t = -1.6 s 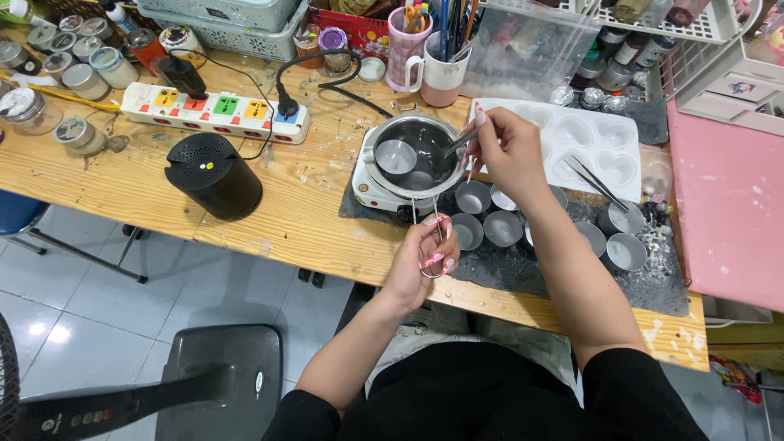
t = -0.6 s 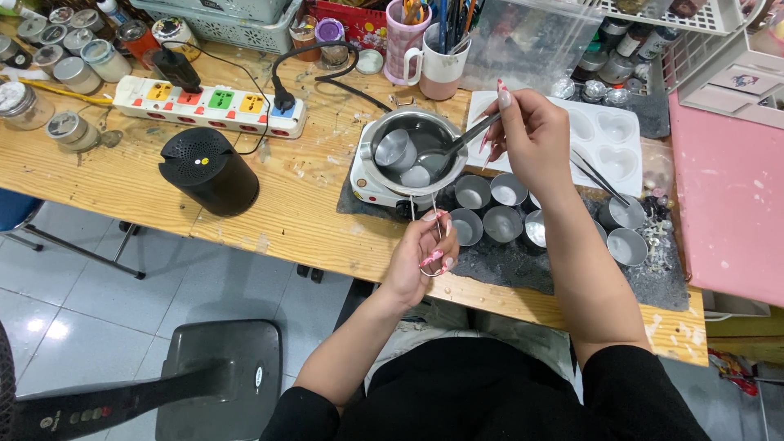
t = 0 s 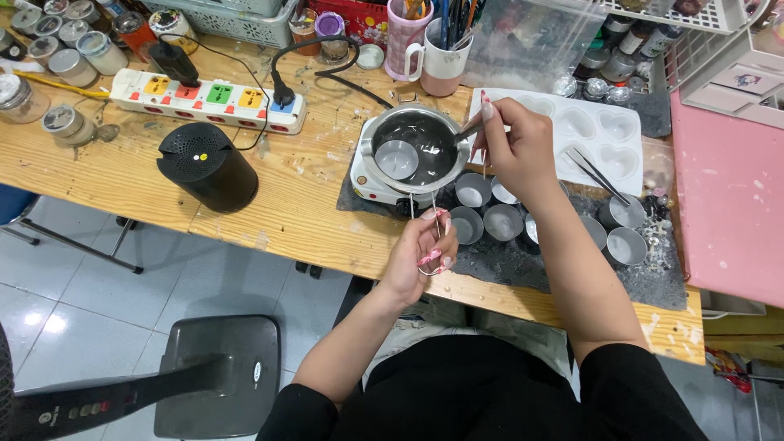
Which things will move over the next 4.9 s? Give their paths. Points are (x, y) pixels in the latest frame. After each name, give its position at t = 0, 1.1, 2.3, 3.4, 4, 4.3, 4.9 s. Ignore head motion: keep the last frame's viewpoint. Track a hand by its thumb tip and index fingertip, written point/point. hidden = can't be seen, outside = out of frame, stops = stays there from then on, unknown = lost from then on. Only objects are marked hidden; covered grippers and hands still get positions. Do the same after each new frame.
metal spoon: (463, 135) (429, 158) (432, 156) (433, 146) (434, 147) (428, 152) (439, 154)
small round aluminium tin cup: (396, 159) (414, 151) (420, 147) (420, 146) (421, 147) (410, 151) (420, 151)
right hand: (484, 108)/(473, 123) (441, 176)/(445, 167) (455, 166)/(447, 155) (458, 162)/(451, 149) (451, 160)/(448, 148) (452, 163)/(445, 152) (458, 161)/(454, 151)

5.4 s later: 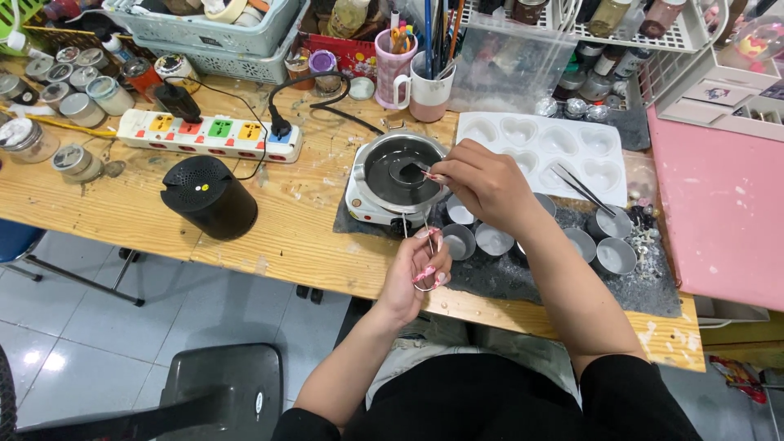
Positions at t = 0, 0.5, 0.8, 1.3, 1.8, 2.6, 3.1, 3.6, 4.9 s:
metal spoon: (424, 173) (415, 178) (427, 175) (431, 168) (437, 164) (426, 168) (434, 163) (434, 162) (444, 137)
small round aluminium tin cup: (409, 172) (399, 178) (407, 184) (413, 177) (419, 176) (407, 178) (401, 187) (404, 178) (391, 176)
right hand: (442, 179)/(437, 170) (443, 183)/(433, 171) (449, 175)/(444, 169) (451, 171)/(446, 163) (449, 162)/(446, 159) (444, 166)/(438, 162) (464, 138)/(455, 144) (456, 150)/(450, 145) (490, 120)/(480, 121)

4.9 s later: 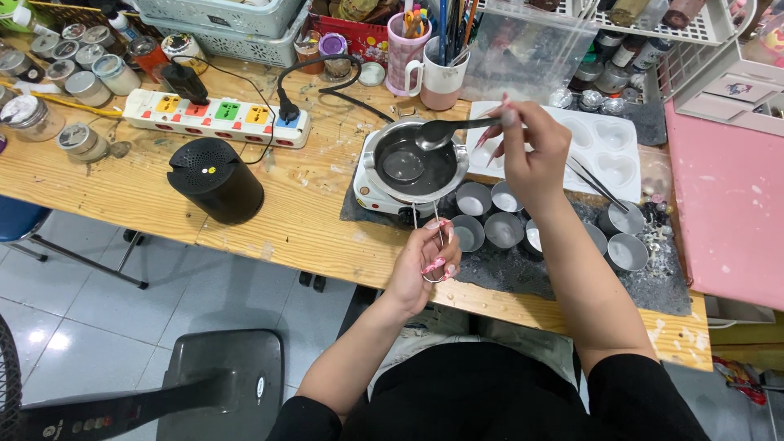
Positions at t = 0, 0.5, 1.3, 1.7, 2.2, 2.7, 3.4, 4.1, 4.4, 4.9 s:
metal spoon: (458, 126) (463, 150) (454, 134) (445, 153) (446, 153) (451, 148) (449, 157) (448, 155) (446, 153) (441, 157)
small round aluminium tin cup: (402, 165) (403, 162) (423, 160) (422, 165) (418, 159) (415, 178) (413, 177) (424, 156) (426, 161) (424, 165)
right hand: (507, 110)/(496, 111) (487, 118)/(477, 133) (520, 99)/(500, 112) (475, 138)/(469, 136) (463, 147)/(460, 145) (495, 124)/(482, 132) (486, 134)/(478, 138) (467, 158)/(468, 153) (463, 161)/(462, 154) (461, 162)/(457, 156)

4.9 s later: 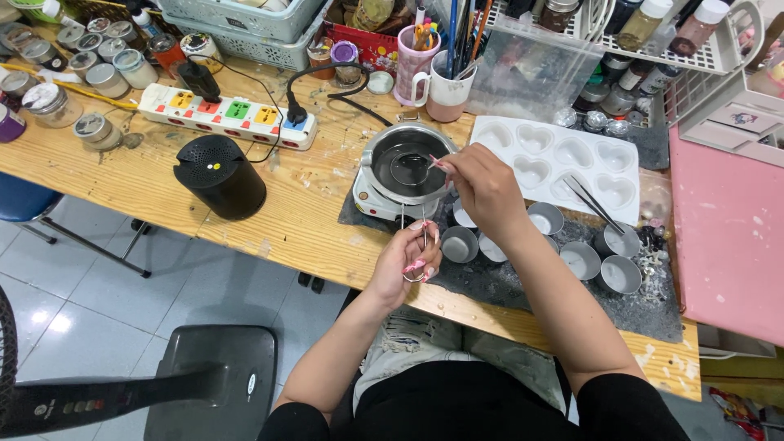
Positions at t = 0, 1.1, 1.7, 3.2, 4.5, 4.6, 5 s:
metal spoon: (426, 163) (441, 151) (443, 161) (448, 149) (426, 169) (429, 163) (438, 163)
right hand: (446, 168)/(442, 163) (488, 133)/(474, 139) (471, 139)/(464, 152) (501, 128)/(486, 137) (445, 179)/(442, 170) (449, 173)/(446, 166) (467, 145)/(458, 155)

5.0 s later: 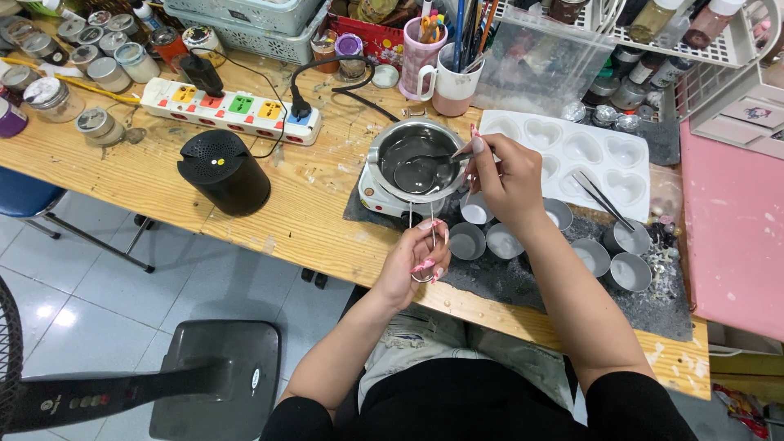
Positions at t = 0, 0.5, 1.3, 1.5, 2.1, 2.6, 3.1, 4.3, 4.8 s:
metal spoon: (446, 159) (454, 162) (455, 154) (444, 166) (431, 173) (441, 172) (431, 166) (444, 158) (456, 158)
right hand: (476, 141)/(467, 151) (490, 131)/(474, 148) (497, 138)/(488, 144) (464, 167)/(462, 161) (452, 176)/(451, 170) (463, 177)/(461, 170) (450, 185)/(447, 173) (460, 157)/(455, 152) (495, 130)/(478, 144)

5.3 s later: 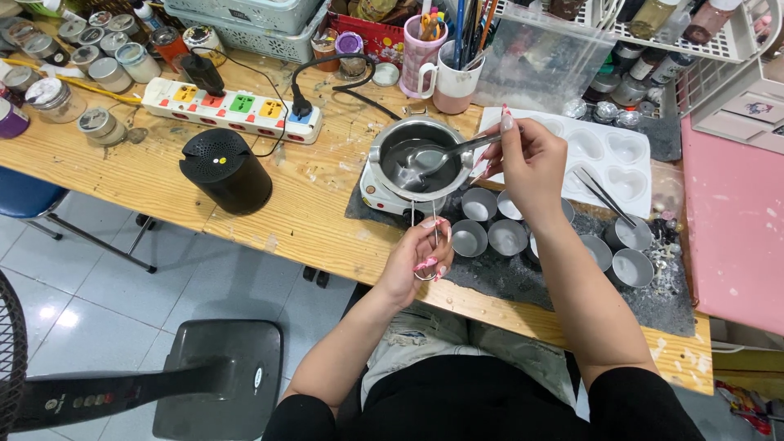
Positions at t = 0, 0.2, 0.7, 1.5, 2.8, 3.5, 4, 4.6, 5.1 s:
metal spoon: (461, 148) (456, 148) (453, 159) (448, 163) (455, 154) (466, 128) (458, 151) (449, 157) (448, 168)
small round aluminium tin cup: (414, 178) (414, 181) (428, 172) (406, 175) (428, 174) (410, 156) (412, 151) (409, 156) (408, 161)
right hand: (506, 121)/(487, 135) (510, 121)/(490, 134) (479, 146)/(473, 146) (496, 123)/(478, 141) (476, 141)/(469, 146) (509, 125)/(499, 125) (473, 157)/(468, 148) (473, 172)/(461, 160) (466, 191)/(454, 176)

